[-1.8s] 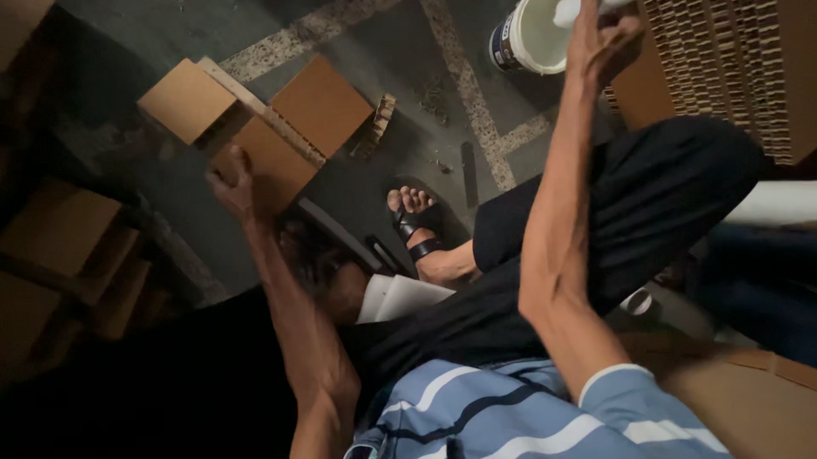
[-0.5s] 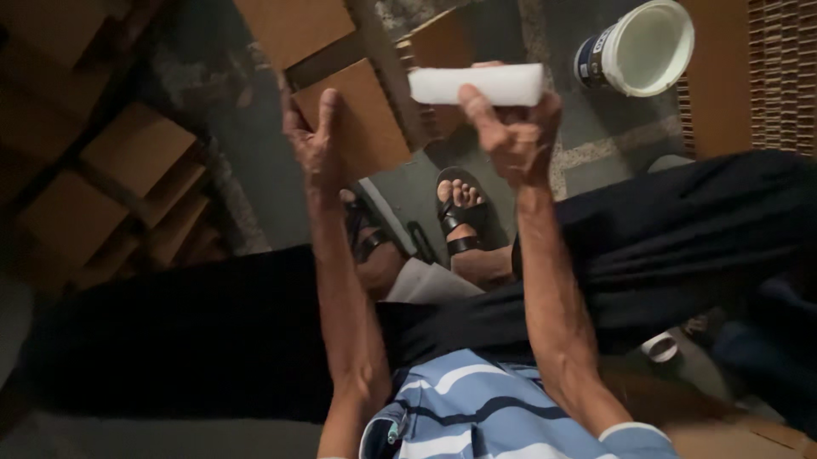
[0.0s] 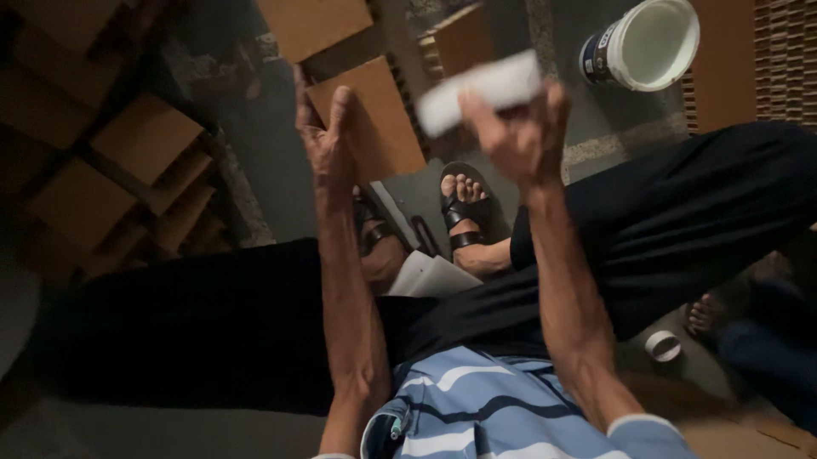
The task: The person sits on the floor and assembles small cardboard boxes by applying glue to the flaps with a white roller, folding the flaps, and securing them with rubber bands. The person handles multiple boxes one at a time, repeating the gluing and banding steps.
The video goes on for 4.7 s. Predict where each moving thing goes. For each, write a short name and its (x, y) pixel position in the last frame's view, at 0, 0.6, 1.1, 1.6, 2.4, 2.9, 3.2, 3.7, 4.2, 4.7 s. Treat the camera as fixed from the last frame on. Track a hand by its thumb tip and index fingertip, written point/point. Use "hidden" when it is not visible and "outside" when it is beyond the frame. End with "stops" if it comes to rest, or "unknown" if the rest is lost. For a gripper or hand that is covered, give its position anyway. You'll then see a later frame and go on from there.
brown honeycomb cardboard box assembly: (368, 70) (384, 75) (391, 76) (398, 80) (376, 76) (362, 75) (382, 86) (398, 86) (393, 102) (400, 105)
white foam glue roller: (480, 93) (481, 12) (503, 36) (511, 36) (721, 57) (719, 64) (683, 82) (517, 77) (486, 100) (480, 1)
left hand: (344, 91)/(305, 54) (359, 99)/(330, 65) (371, 102)/(344, 67) (378, 103)/(348, 65) (364, 98)/(347, 78) (346, 98)/(322, 83) (353, 104)/(336, 73) (368, 86)/(358, 63) (367, 86)/(356, 63) (370, 90)/(366, 68)
right hand: (460, 100)/(463, 88) (483, 35)/(498, 14) (492, 59)/(497, 56) (487, 68)/(506, 39) (733, 32)/(727, 53) (724, 57)/(738, 66) (681, 65)/(688, 72) (501, 77)/(514, 56) (466, 101)/(480, 85) (464, 25)/(477, 3)

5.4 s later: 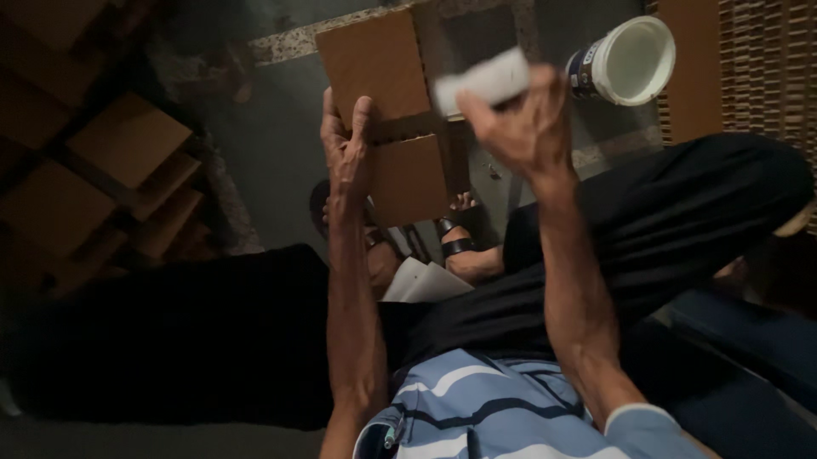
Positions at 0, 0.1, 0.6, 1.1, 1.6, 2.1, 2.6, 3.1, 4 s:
brown honeycomb cardboard box assembly: (391, 115) (397, 116) (397, 116) (400, 118) (387, 111) (371, 107) (366, 111) (389, 107) (362, 62)
white foam glue roller: (483, 83) (482, 96) (495, 86) (510, 51) (498, 139) (486, 131) (472, 77) (612, 102) (668, 72)
left hand: (365, 100)/(361, 78) (366, 100)/(362, 78) (366, 100)/(365, 80) (370, 107)/(364, 80) (358, 101)/(357, 75) (337, 102)/(334, 72) (328, 108)/(332, 85) (312, 99)/(342, 81) (319, 117)/(330, 117)
right hand: (466, 92)/(511, 59) (473, 101)/(510, 79) (481, 103)/(493, 85) (495, 61)/(514, 51) (486, 155)/(490, 143) (470, 149)/(478, 137) (456, 108)/(457, 95) (588, 117)/(609, 101) (660, 70)/(672, 80)

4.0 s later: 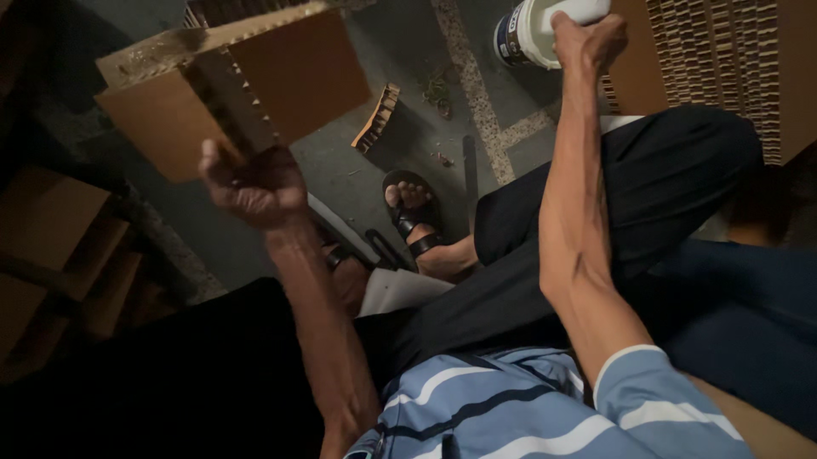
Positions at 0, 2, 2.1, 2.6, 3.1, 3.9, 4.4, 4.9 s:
brown honeycomb cardboard box assembly: (232, 84) (248, 98) (238, 95) (235, 93) (265, 80) (279, 98) (261, 101) (259, 106)
white foam glue roller: (574, 13) (306, 21) (342, 91) (337, 96) (448, 52) (563, 6) (292, 118) (253, 82)
left hand: (202, 155)/(215, 152) (250, 141)/(262, 118) (233, 142)/(240, 116) (225, 137)/(239, 115) (258, 134)/(263, 138) (276, 146)/(254, 175) (256, 139)/(230, 170) (263, 136)/(238, 163)
right hand: (566, 12)/(581, 20) (295, 44)/outside (336, 117)/(333, 104) (331, 125)/(331, 104) unknown

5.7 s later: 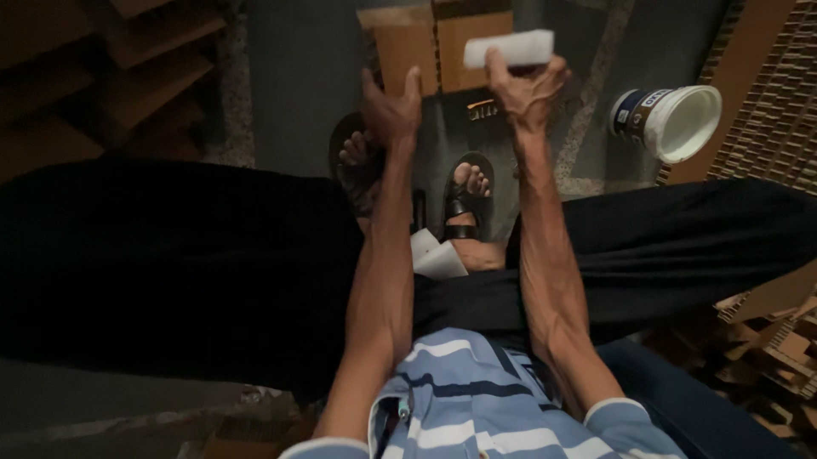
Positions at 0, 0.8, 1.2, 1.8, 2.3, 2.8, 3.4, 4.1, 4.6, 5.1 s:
brown honeycomb cardboard box assembly: (438, 36) (443, 47) (439, 49) (455, 54) (483, 50) (483, 50) (483, 50) (461, 54) (476, 55) (464, 59)
white foam glue roller: (508, 50) hidden hidden (680, 71) (736, 186) (745, 182) (687, 126) (577, 109) (514, 99) (519, 102)
left hand: (416, 75)/(365, 72) (421, 87)/(371, 83) (417, 85)/(371, 80) (408, 55)/(374, 20) (441, 69)/(380, 50) (446, 100)/(408, 73) (439, 106)/(423, 79) stops

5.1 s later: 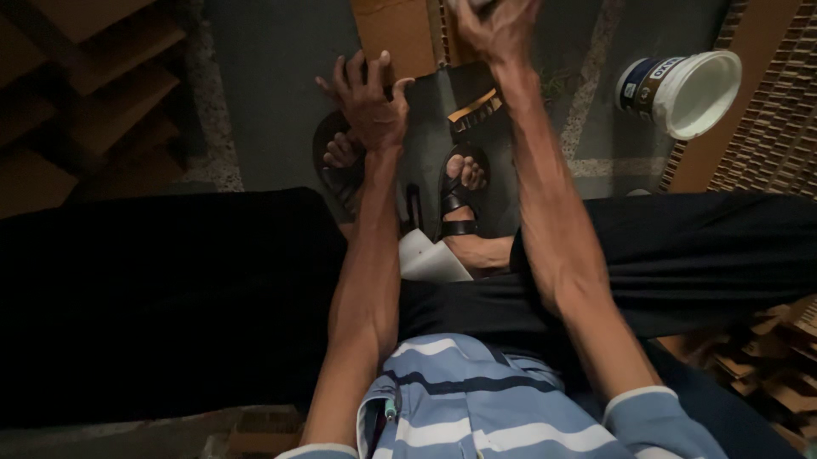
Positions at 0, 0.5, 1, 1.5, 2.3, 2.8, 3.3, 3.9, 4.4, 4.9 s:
brown honeycomb cardboard box assembly: (424, 28) (425, 23) (440, 25) (432, 12) (432, 12) (432, 12) (432, 12) (405, 7) (407, 6) (415, 20)
white foam glue roller: (482, 66) (487, 68) (491, 69) (694, 113) (607, 128) (628, 122) (620, 124) stops
left hand: (405, 76)/(385, 57) (405, 79)/(384, 58) (408, 80)/(390, 60) (407, 82)/(389, 63) (408, 79)/(390, 59) (409, 73)/(387, 57) (406, 74)/(388, 53) outside unknown

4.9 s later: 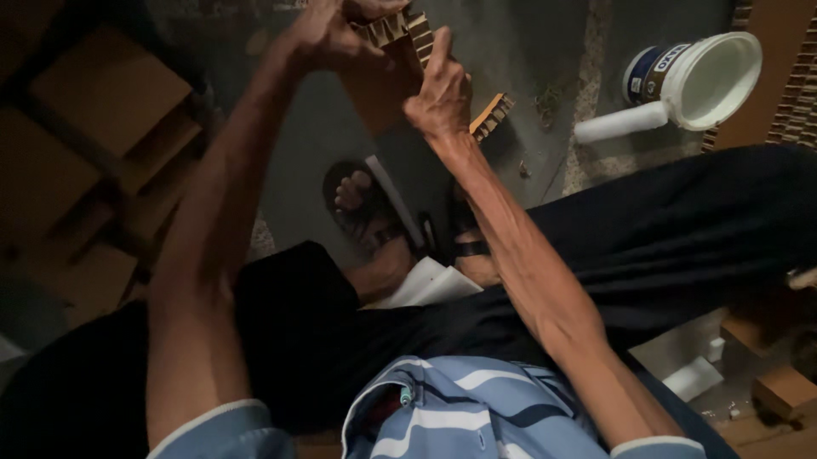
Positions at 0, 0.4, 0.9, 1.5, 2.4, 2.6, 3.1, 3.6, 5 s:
brown honeycomb cardboard box assembly: (389, 61) (391, 54) (388, 62) (388, 66) (398, 66) (395, 68) (400, 58) (400, 63) (382, 26)
thin rubber band: hidden hidden hidden hidden (430, 40) (425, 31) (425, 15) (415, 18) hidden
left hand: (387, 55)/outside (390, 52)/(397, 1) (393, 36)/outside (393, 44)/(383, 3) (413, 29)/outside (412, 29)/(411, 5) (400, 19)/outside outside outside
right hand: (425, 77)/(437, 43) (420, 67)/(441, 29) (418, 65)/(435, 19) (528, 80)/(537, 79) (440, 24)/(431, 33) (439, 33)/(434, 46) (440, 16)/(439, 22) outside/(483, 6) (413, 25)/outside

